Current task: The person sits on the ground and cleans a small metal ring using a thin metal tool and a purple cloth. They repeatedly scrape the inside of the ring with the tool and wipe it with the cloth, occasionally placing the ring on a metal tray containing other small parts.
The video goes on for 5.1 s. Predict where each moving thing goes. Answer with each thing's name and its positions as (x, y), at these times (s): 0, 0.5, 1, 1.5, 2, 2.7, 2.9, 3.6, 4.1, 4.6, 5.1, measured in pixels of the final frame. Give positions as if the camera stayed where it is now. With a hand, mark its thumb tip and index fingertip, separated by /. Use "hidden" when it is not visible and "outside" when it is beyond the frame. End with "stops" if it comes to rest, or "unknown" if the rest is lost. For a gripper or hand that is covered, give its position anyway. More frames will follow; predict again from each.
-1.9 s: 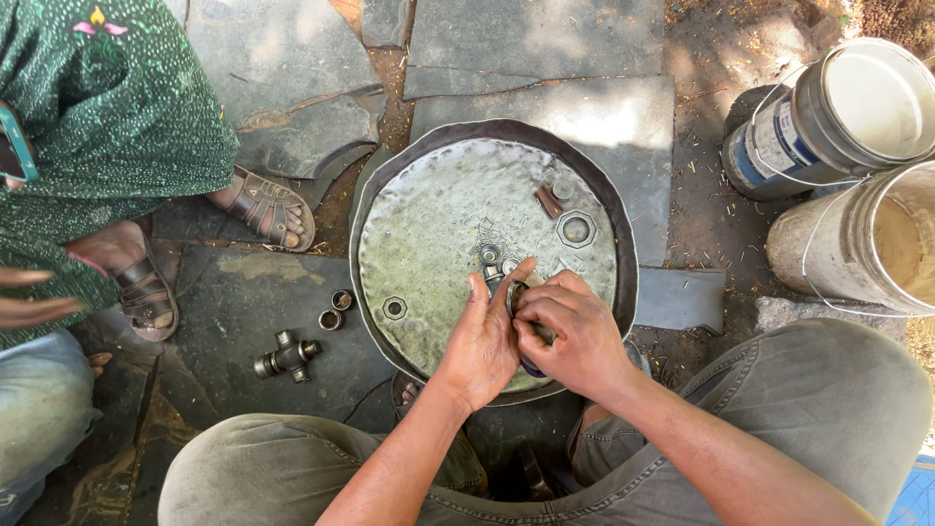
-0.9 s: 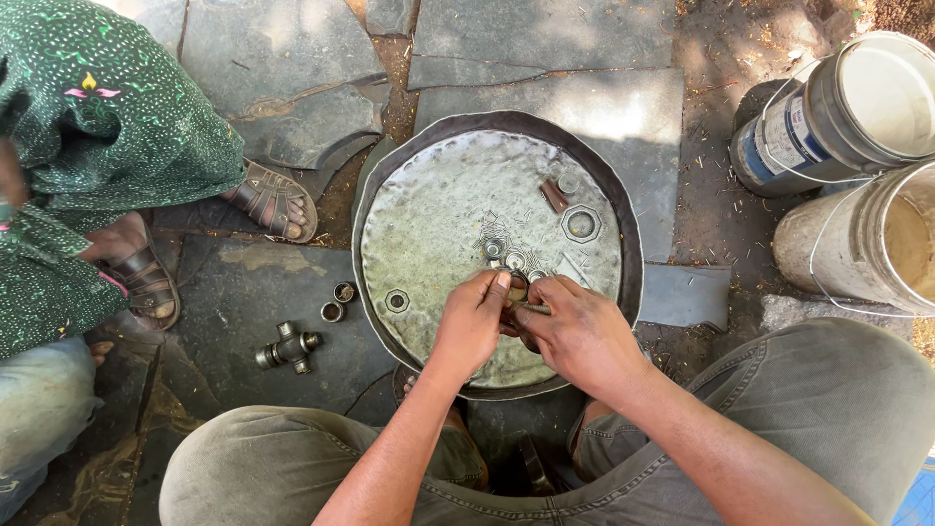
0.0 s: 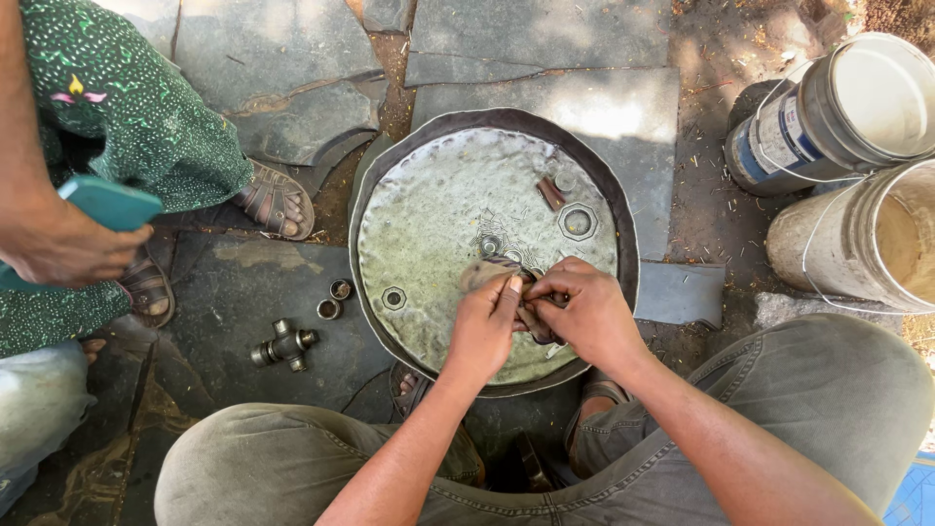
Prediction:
small metal ring: (523, 282) (530, 281) (531, 282) (530, 287) (529, 292) (527, 297) (525, 296) (512, 265) (506, 261) stops
purple and tan cloth: (529, 313) (541, 324) (543, 326) (541, 326) (539, 327) (536, 332) (534, 331) (526, 296) (534, 293) (547, 288) (533, 287)
left hand: (518, 281)/(531, 291) (524, 285)/(525, 275) (526, 285)/(524, 281) (527, 286)/(525, 281) (518, 301)/(517, 301) (513, 302)/(512, 301) (515, 297)/(511, 300) (503, 259)/(513, 271) (496, 255)/(509, 266) stops
right hand: (537, 306)/(535, 295) (542, 301)/(553, 301) (544, 297)/(554, 289) (544, 297)/(554, 286) (545, 299)/(550, 290) (548, 300)/(548, 293) (548, 297)/(549, 289) (560, 274)/(561, 262) (581, 258)/(577, 245) (600, 247)/(588, 234) (619, 237)/(614, 232)

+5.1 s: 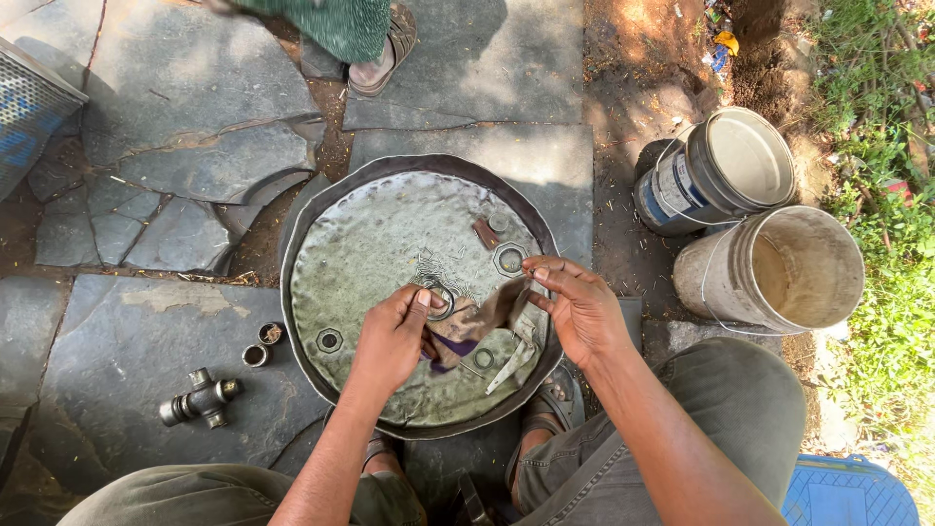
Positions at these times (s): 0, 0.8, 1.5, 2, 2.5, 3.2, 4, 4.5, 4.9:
small metal ring: (437, 302) (434, 302) (434, 302) (431, 303) (423, 282) (404, 280) (357, 276) (325, 268) (358, 273)
purple and tan cloth: (467, 324) (441, 346) (437, 344) (435, 345) (440, 318) (442, 286) (414, 305) (407, 289) (422, 285)
left hand: (428, 295)/(439, 307) (427, 295)/(437, 296) (425, 296)/(436, 306) (423, 294)/(432, 304) (404, 281)/(427, 285) (381, 276)/(405, 270) (329, 276)/(358, 272) (296, 269)/(327, 260) (331, 273)/(363, 270)
right hand: (544, 275)/(539, 270) (619, 240)/(650, 208) (618, 230)/(603, 230) (569, 252)/(585, 210) (447, 345)/(453, 280) (473, 318)/(476, 300) (462, 319)/(447, 316) (479, 299)/(476, 287) (487, 294)/(498, 258)

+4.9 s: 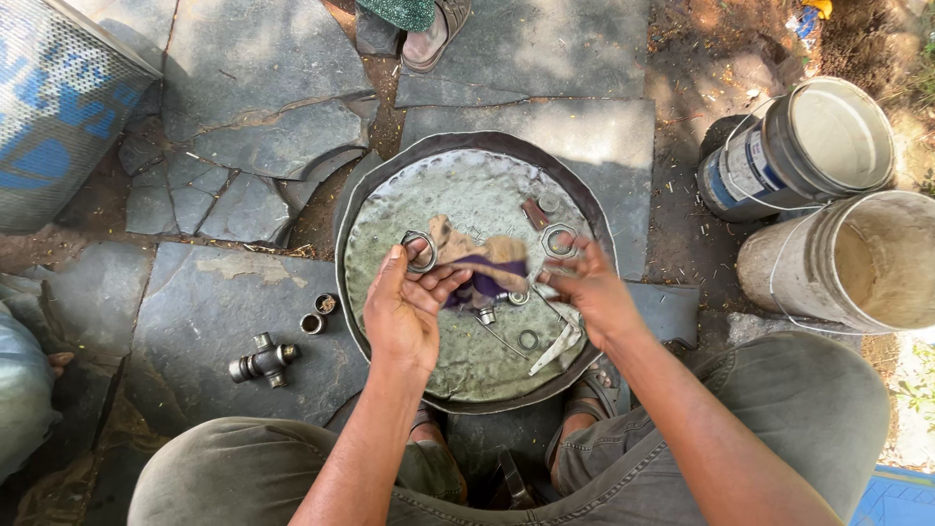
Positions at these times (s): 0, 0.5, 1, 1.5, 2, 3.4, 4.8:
small metal ring: (418, 251) (451, 266) (430, 260) (446, 253) (489, 270) (518, 297) (515, 300)
purple and tan cloth: (479, 266) (473, 251) (490, 272) (543, 256) (556, 328) (540, 311) (536, 313)
left hand: (393, 251)/(422, 249) (424, 265)/(448, 259) (408, 257)/(435, 253) (426, 248)/(450, 246) (479, 275)/(492, 267) (527, 326)/(515, 272) (525, 326)/(518, 284)
right hand: (545, 278)/(557, 241) (506, 303)/(498, 294) (520, 293)/(519, 297) (621, 251)/(628, 246) (534, 292)/(529, 281) stops

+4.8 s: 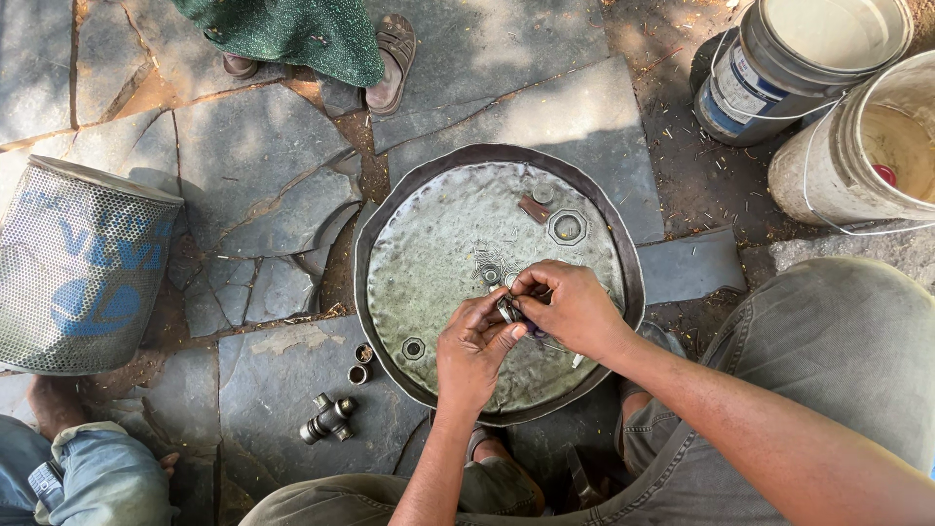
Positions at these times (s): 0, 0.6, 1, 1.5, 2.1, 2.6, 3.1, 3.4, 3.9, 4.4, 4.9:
small metal ring: (508, 308) (506, 313) (493, 312) (504, 316) (502, 314) (504, 317) (508, 318) (508, 318) (506, 322) (507, 323) (477, 326)
purple and tan cloth: (532, 316) (532, 311) (523, 323) (537, 334) (528, 314) (528, 323) (530, 325) (527, 331) (520, 335) (536, 330) (527, 316)
left hand: (524, 331)/(508, 292) (518, 331)/(510, 298) (504, 325)/(496, 296) (515, 336)/(503, 298) (513, 337)/(505, 299) (518, 340)/(504, 300) (524, 343)/(505, 300) (525, 341)/(504, 302) (521, 343)/(502, 305) (519, 345)/(505, 311) (459, 337)/(488, 300)
right hand: (521, 302)/(520, 290) (516, 306)/(521, 295) (511, 311)/(505, 299) (517, 310)/(520, 303) (516, 311)/(515, 295) (520, 312)/(515, 296) (514, 310)/(512, 298) (515, 313)/(509, 299) (515, 316)/(507, 306) (520, 317)/(512, 311) (539, 275)/(533, 265)

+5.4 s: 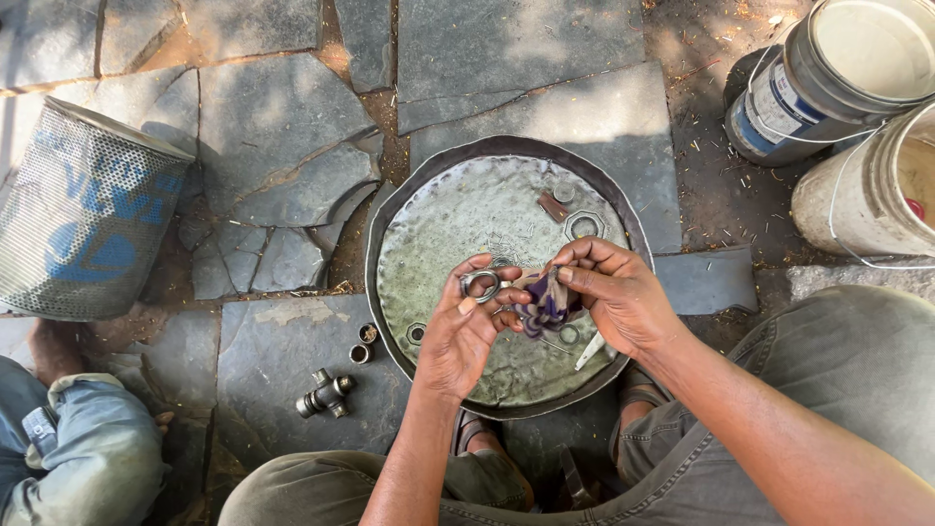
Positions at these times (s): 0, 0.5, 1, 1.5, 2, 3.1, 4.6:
small metal ring: (481, 286) (493, 308) (489, 307) (473, 302) (478, 297) (519, 297) (522, 301)
purple and tan cloth: (545, 300) (530, 323) (517, 298) (511, 318) hidden (559, 303) (541, 311)
left hand: (480, 303)/(488, 265) (520, 311)/(519, 304) (511, 309)/(509, 305) (495, 296)/(497, 289) (446, 275)/(491, 263) (505, 296)/(522, 301) (517, 306)/(531, 305)
right hand: (569, 272)/(563, 262) (551, 282)/(542, 263) (530, 302)/(528, 274) (566, 296)/(561, 291) (554, 288)/(547, 266) (548, 280)/(544, 268) (537, 299)/(532, 284)

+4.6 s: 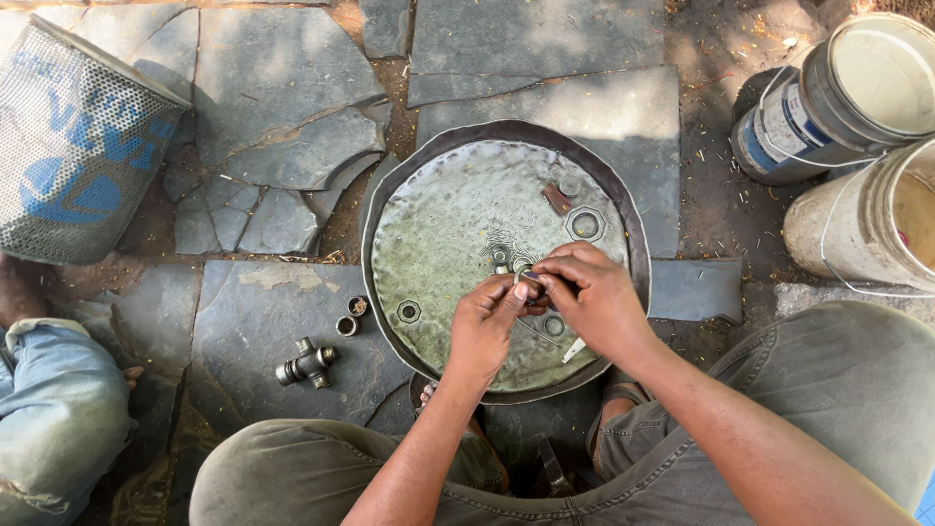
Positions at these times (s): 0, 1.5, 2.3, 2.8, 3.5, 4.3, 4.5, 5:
purple and tan cloth: (548, 294) (544, 309) (534, 310) (540, 302) (545, 313) (540, 308) (540, 307) (549, 308)
left hand: (523, 287)/(537, 288) (519, 298)/(524, 305) (529, 272)/(532, 287) (518, 274)/(522, 283) (519, 279)/(519, 287) (518, 271)/(517, 285) stops
right hand: (545, 281)/(541, 266) (543, 264)/(533, 264) (538, 264)/(534, 257) (544, 256)/(535, 258) (541, 272)/(537, 271) (532, 269)/(538, 270) (537, 267)/(543, 268) (551, 268)/(554, 271)

